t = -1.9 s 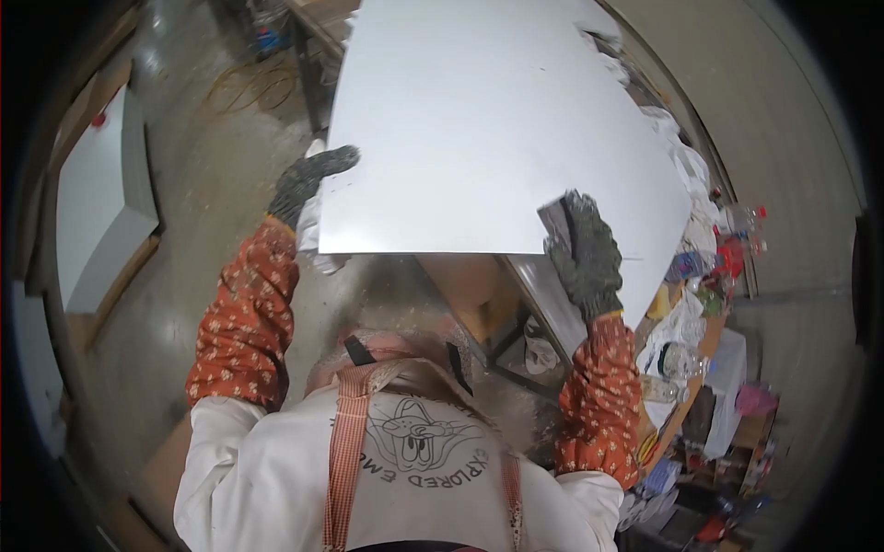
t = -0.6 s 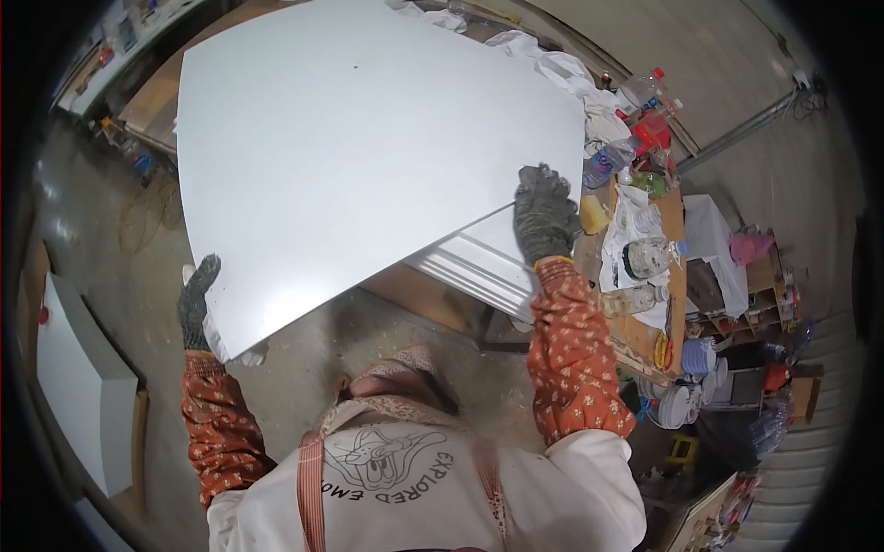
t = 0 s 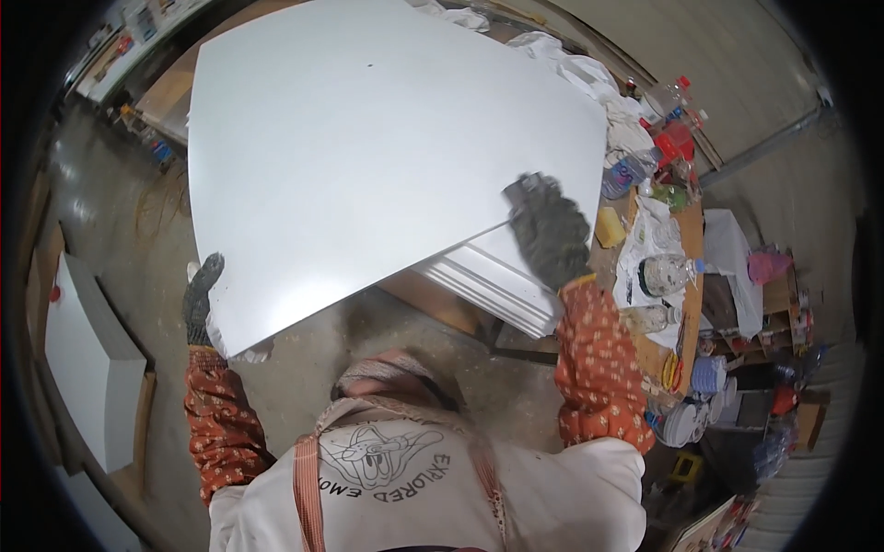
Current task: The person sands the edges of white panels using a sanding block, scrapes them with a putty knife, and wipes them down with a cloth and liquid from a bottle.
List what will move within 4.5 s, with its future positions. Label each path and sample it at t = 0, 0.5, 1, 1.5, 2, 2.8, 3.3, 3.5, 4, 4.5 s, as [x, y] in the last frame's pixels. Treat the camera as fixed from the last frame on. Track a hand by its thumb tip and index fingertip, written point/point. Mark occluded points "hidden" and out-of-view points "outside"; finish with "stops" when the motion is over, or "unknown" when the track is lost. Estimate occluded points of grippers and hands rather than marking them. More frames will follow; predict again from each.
large white panel: [362, 145] [363, 144] [363, 147] [361, 144] [356, 146] [336, 157] [334, 157] [334, 156] [336, 153] [337, 162]
gray sanding block: [526, 201] [552, 206] [479, 230] [471, 238] [474, 230] [405, 209] [383, 213] [378, 219] [320, 254] [400, 230]
white wiping cloth: [217, 324] [215, 325] [215, 322] [204, 324] [201, 323] [198, 319] [198, 319] [200, 316] [204, 313] [207, 319]
left hand: [210, 257]/[227, 248] [213, 254]/[225, 250] [211, 256]/[225, 249] [206, 260]/[216, 254] [195, 257]/[205, 251] [194, 256]/[208, 252] stops
right hand: [521, 214]/[517, 191] [533, 215]/[540, 182] [477, 248]/[467, 229] [487, 268]/[472, 229] [488, 258]/[472, 219] [412, 248]/[403, 212] [404, 244]/[391, 210] [390, 245]/[372, 217] [356, 278]/[324, 258] [411, 264]/[394, 225]

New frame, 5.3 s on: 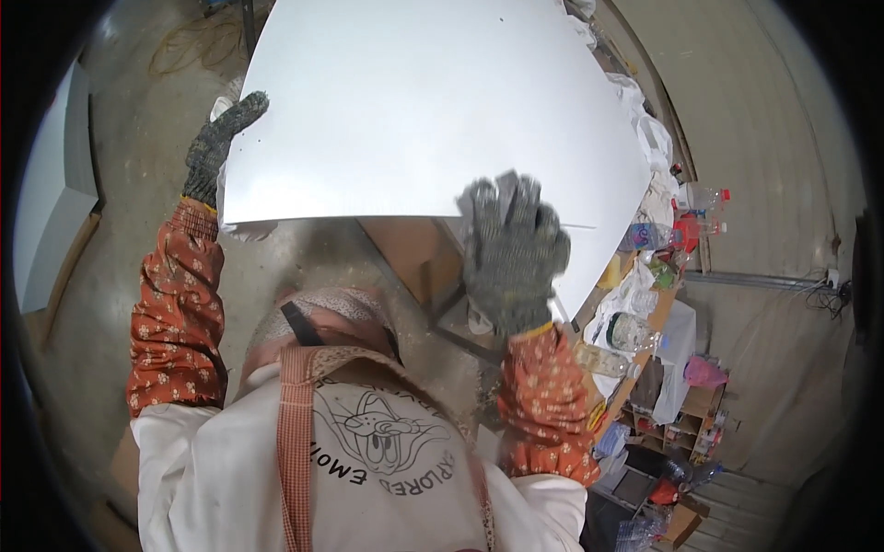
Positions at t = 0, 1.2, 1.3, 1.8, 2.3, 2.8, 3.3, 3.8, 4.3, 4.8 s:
large white panel: [435, 90] [433, 83] [429, 84] [434, 84] [440, 81] [448, 81] [441, 75] stops
gray sanding block: [495, 201] [462, 180] [490, 184] [467, 171] [532, 209] [558, 219] [558, 218] [585, 307] [572, 304] [579, 311]
white wiping cloth: [222, 172] [213, 178] [216, 172] [213, 175] [208, 168] [201, 141] [201, 129] [139, 121] [388, 123] [350, 106]
left hand: [263, 100]/[267, 98] [241, 110]/[251, 105] [247, 105]/[254, 103] [251, 105]/[253, 106] [243, 106]/[246, 108] [235, 108]/[249, 104] [232, 104]/[246, 97] [224, 109]/[206, 93] [440, 175]/[412, 148] [426, 163]/[385, 134]
right hand: [477, 227]/[489, 180] [471, 217]/[463, 169] [483, 218]/[473, 174] [478, 202]/[472, 161] [516, 220]/[532, 185] [543, 222]/[555, 208] [551, 227]/[567, 212] [593, 310]/[613, 299] [575, 311]/[593, 298] [592, 311]/[607, 304]

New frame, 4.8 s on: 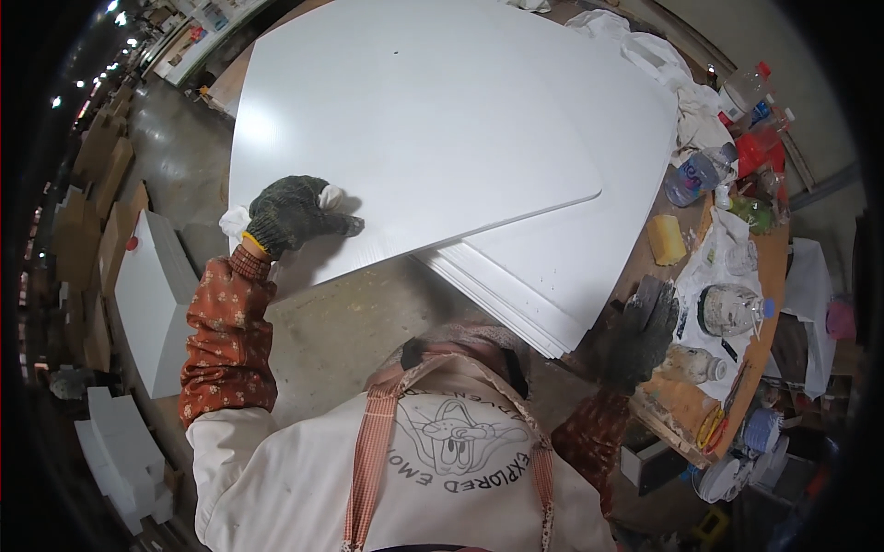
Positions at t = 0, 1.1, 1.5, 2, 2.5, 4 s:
gray sanding block: [646, 306] [626, 331] stops
white wiping cloth: [276, 211] [283, 177] [260, 204] [236, 239] [314, 246] [237, 156]
small clear bottle with white cap: [693, 364] [693, 364] [661, 278] [426, 208] [439, 174] [656, 204]
left hand: [359, 221]/[321, 214] [338, 178]/[336, 147] [301, 213]/[284, 180] [269, 241]/[253, 218] [344, 246]/[338, 210] [261, 144]/[262, 132]
right hand: [644, 304]/[663, 288] [675, 375]/[717, 392] [637, 285]/[681, 252] [445, 219]/[406, 179] [457, 213]/[446, 138] [638, 231]/[682, 195]

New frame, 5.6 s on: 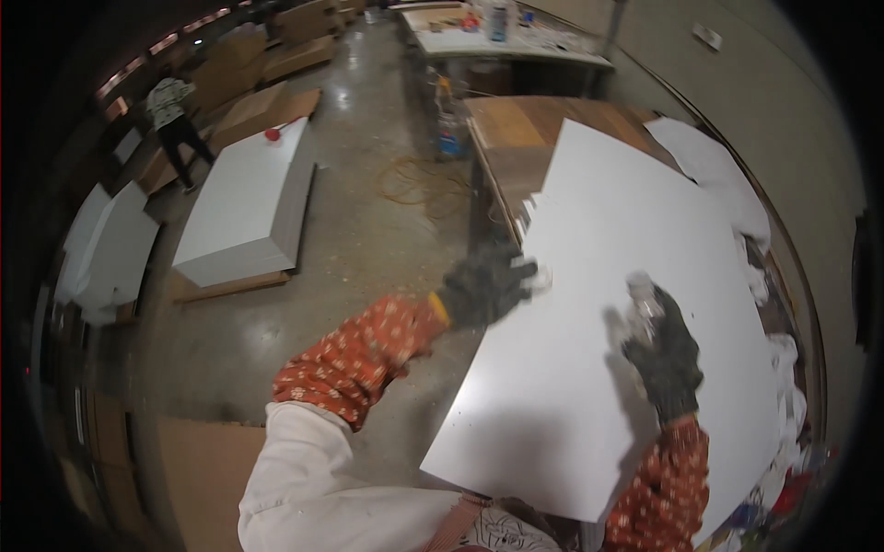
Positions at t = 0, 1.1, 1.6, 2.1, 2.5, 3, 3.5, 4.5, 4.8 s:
white wiping cloth: [511, 276] [573, 204] [690, 327] [644, 491] [669, 512] [682, 391] [677, 388] [580, 410] [548, 394]
small clear bottle with white cap: [644, 312] [703, 541] outside outside outside [739, 539] [729, 534] stops
flat metal scraper blade: hidden hidden hidden hidden outside outside outside outside [655, 545]
left hand: [521, 288]/[539, 276] [590, 223]/[591, 207] [677, 335]/[690, 323] [640, 490]/[666, 490] [661, 514]/[679, 506] [677, 398]/[693, 377] [668, 393]/[687, 376] [597, 436]/[625, 428] [584, 427]/[611, 421]
right hand: [626, 327]/[654, 288] [696, 544]/[725, 534] outside outside outside [737, 530]/[749, 536] outside outside outside

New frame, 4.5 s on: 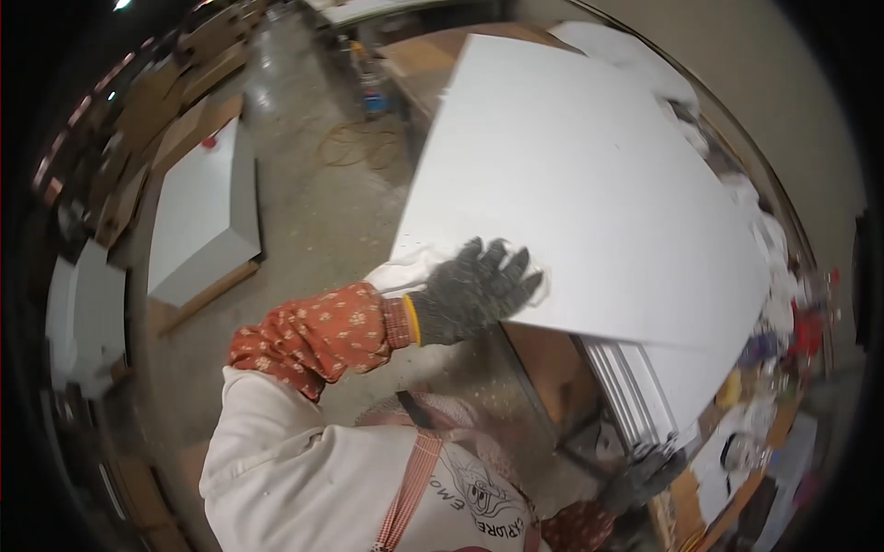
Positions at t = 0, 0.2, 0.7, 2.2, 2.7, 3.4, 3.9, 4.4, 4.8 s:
white wiping cloth: [442, 273] [395, 271] [450, 269] [503, 273] [505, 270] stops
flat metal scraper blade: [677, 444] [661, 417] [656, 368] [598, 354] [630, 355] [623, 354] [591, 346] [612, 353] [636, 364]
left hand: [487, 298]/[518, 275] [462, 292]/[487, 271] [523, 284]/[544, 257] [476, 291]/[537, 273] [473, 290]/[535, 271] [483, 288]/[536, 271] [478, 288]/[535, 270] stops
right hand: [650, 458]/[674, 451] [638, 442]/[661, 433] [644, 392]/[661, 367] [581, 362]/[601, 351] [603, 365]/[629, 352] [602, 361]/[621, 351] [569, 362]/[593, 348] [582, 356]/[600, 344] [606, 371]/[628, 349]

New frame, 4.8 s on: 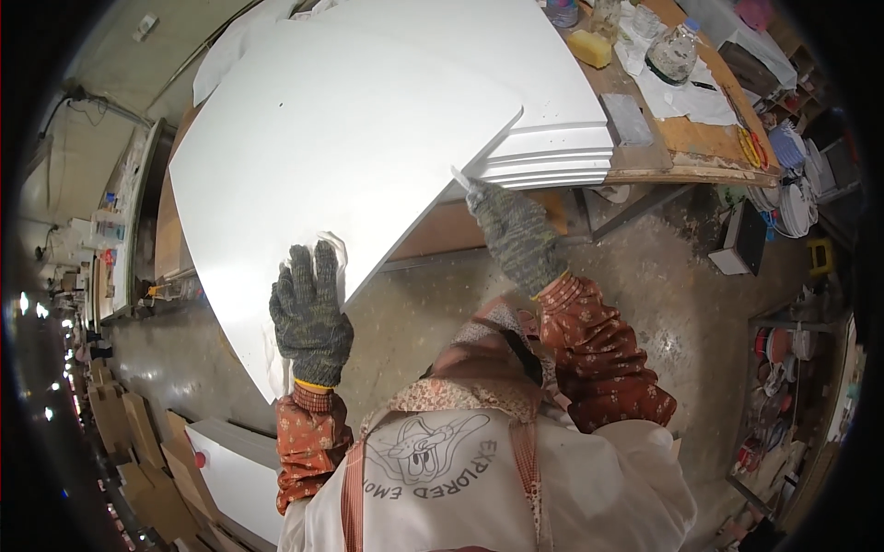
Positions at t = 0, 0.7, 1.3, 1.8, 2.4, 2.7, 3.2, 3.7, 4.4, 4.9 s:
white wiping cloth: [312, 273] [314, 271] [382, 210] [279, 379] [347, 291] stops
flat metal scraper blade: [463, 181] [435, 211] [576, 196] [527, 201] [430, 223] [438, 220] [429, 232] [452, 197] [434, 222] [446, 202]
left hand: [322, 313]/[319, 250] [327, 309]/[322, 246] [437, 203]/[481, 156] [316, 357]/[337, 322] [369, 311]/[365, 272] stops
right hand: [473, 218]/[456, 182] [451, 230]/[433, 204] [590, 226]/[585, 210] [552, 229]/[540, 213] [451, 224]/[432, 229] [456, 224]/[439, 231] [454, 240]/[451, 212] [463, 233]/[459, 198] [449, 243]/[446, 209] [466, 224]/[463, 192]

